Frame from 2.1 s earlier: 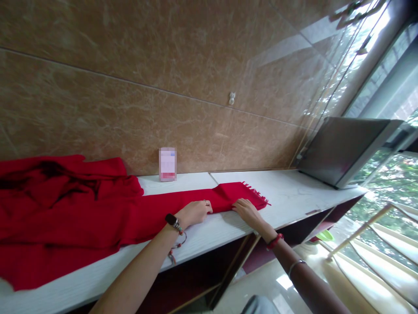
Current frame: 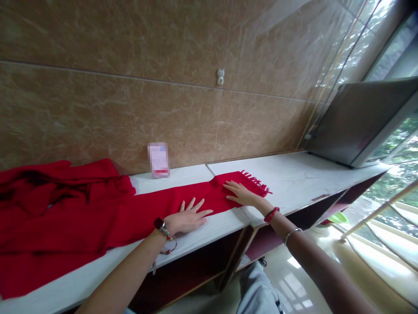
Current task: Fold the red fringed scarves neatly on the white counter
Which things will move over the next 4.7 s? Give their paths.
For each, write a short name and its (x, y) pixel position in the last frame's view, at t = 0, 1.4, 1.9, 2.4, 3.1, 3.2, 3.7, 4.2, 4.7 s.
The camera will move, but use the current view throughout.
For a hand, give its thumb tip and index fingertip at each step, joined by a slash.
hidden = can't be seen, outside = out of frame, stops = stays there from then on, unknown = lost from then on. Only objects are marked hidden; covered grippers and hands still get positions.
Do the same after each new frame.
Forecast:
red fringed scarf: (167, 205) (169, 205) (171, 206) (170, 206) (176, 206) stops
left hand: (207, 219)/(212, 211) (212, 194)/(204, 186) (225, 197)/(216, 188) (229, 185)/(222, 176) (172, 190)/(165, 185) (184, 190)/(178, 183) (194, 204)/(189, 194) (174, 203)/(167, 193) (157, 205)/(154, 196)
right hand: (227, 194)/(223, 184) (230, 195)/(224, 187) (237, 190)/(234, 183) stops

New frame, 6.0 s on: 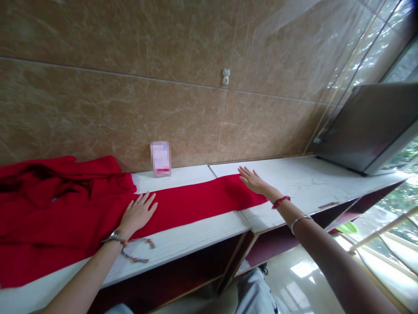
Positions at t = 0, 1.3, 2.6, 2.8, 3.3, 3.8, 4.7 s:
left hand: (155, 205)/(154, 195) (171, 217)/(176, 205) (151, 206)/(152, 198) (150, 206)/(152, 198) (139, 244)/(145, 225) (135, 234)/(149, 220) (131, 227)/(148, 218)
right hand: (240, 179)/(236, 170) (197, 208)/(192, 197) (174, 204)/(168, 199) (175, 202)/(168, 200) (167, 235)/(154, 227) (201, 214)/(193, 209) (207, 210)/(205, 210)

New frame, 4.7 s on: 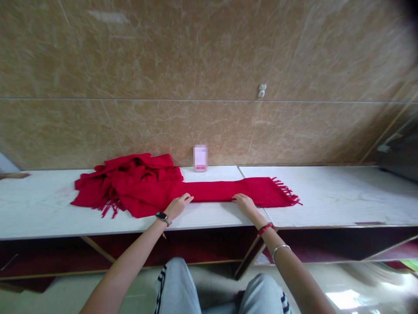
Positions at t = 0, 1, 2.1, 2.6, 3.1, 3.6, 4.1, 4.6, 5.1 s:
left hand: (184, 201)/(193, 197) (205, 201)/(209, 200) (214, 201)/(215, 194) (220, 198)/(223, 195) (222, 191)/(224, 187) (233, 192)/(238, 189) (225, 186)/(227, 182) (224, 189)/(224, 182) (219, 189)/(218, 184)
right hand: (235, 200)/(232, 200) (242, 201)/(236, 201) (240, 202)/(234, 202) (239, 203)/(236, 204) (240, 201)/(237, 203) (241, 202)/(238, 203) (239, 198)/(236, 198) (239, 196)/(235, 188) (245, 188)/(246, 181)

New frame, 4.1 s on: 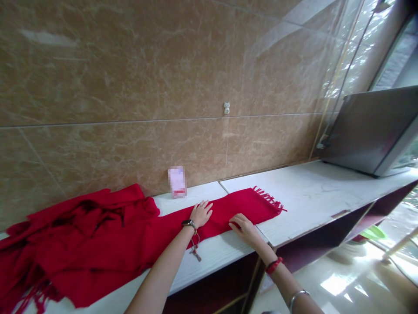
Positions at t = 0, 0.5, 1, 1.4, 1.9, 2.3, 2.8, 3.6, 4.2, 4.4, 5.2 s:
left hand: (211, 211)/(213, 205) (211, 215)/(209, 206) (206, 218)/(203, 212) (197, 224)/(197, 216) stops
right hand: (230, 224)/(227, 225) (228, 219)/(223, 211) (233, 209)/(231, 199) (227, 215)/(223, 207) (235, 204)/(234, 195) (220, 212)/(215, 205) (240, 198)/(239, 191) (235, 212)/(230, 204) (245, 215)/(239, 209) (250, 210)/(245, 204) (228, 212)/(224, 203)

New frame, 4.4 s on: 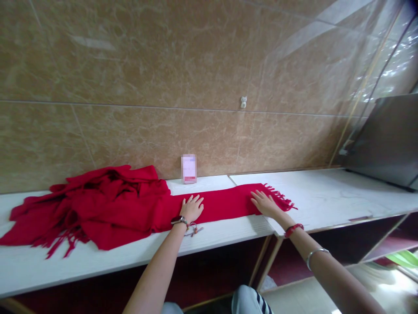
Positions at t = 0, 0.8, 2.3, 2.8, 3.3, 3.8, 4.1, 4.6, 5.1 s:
left hand: (202, 205)/(204, 198) (203, 205)/(203, 198) (184, 211)/(183, 203) (176, 216)/(180, 209) (160, 237)/(164, 211) (121, 241)/(129, 224) (100, 222)/(110, 221) (114, 242)/(127, 232) (167, 226)/(173, 221)
right hand: (257, 200)/(253, 196) (235, 199)/(232, 191) (210, 204)/(207, 197) (211, 204)/(208, 198) (186, 213)/(183, 205) (190, 213)/(187, 206) (191, 212)/(187, 208) (192, 213)/(187, 207) (189, 219)/(183, 214)

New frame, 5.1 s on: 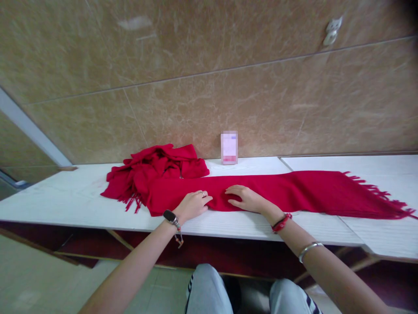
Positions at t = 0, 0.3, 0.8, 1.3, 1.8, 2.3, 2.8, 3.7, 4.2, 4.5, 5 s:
left hand: (206, 204)/(212, 200) (206, 200)/(212, 200) (209, 200)/(211, 200) (208, 204)/(211, 203) (207, 203)/(214, 201) (205, 207)/(212, 208) (208, 206)/(216, 204) (219, 205)/(213, 188) (219, 205)/(213, 187) stops
right hand: (228, 201)/(222, 194) (224, 214)/(216, 199) (225, 199)/(226, 203) (228, 203)/(225, 204) (229, 198)/(229, 202) (228, 208)/(221, 207) (231, 209)/(223, 205) (220, 200)/(214, 190) (275, 191)/(266, 186) (229, 193)/(225, 183) (295, 185)/(288, 177)

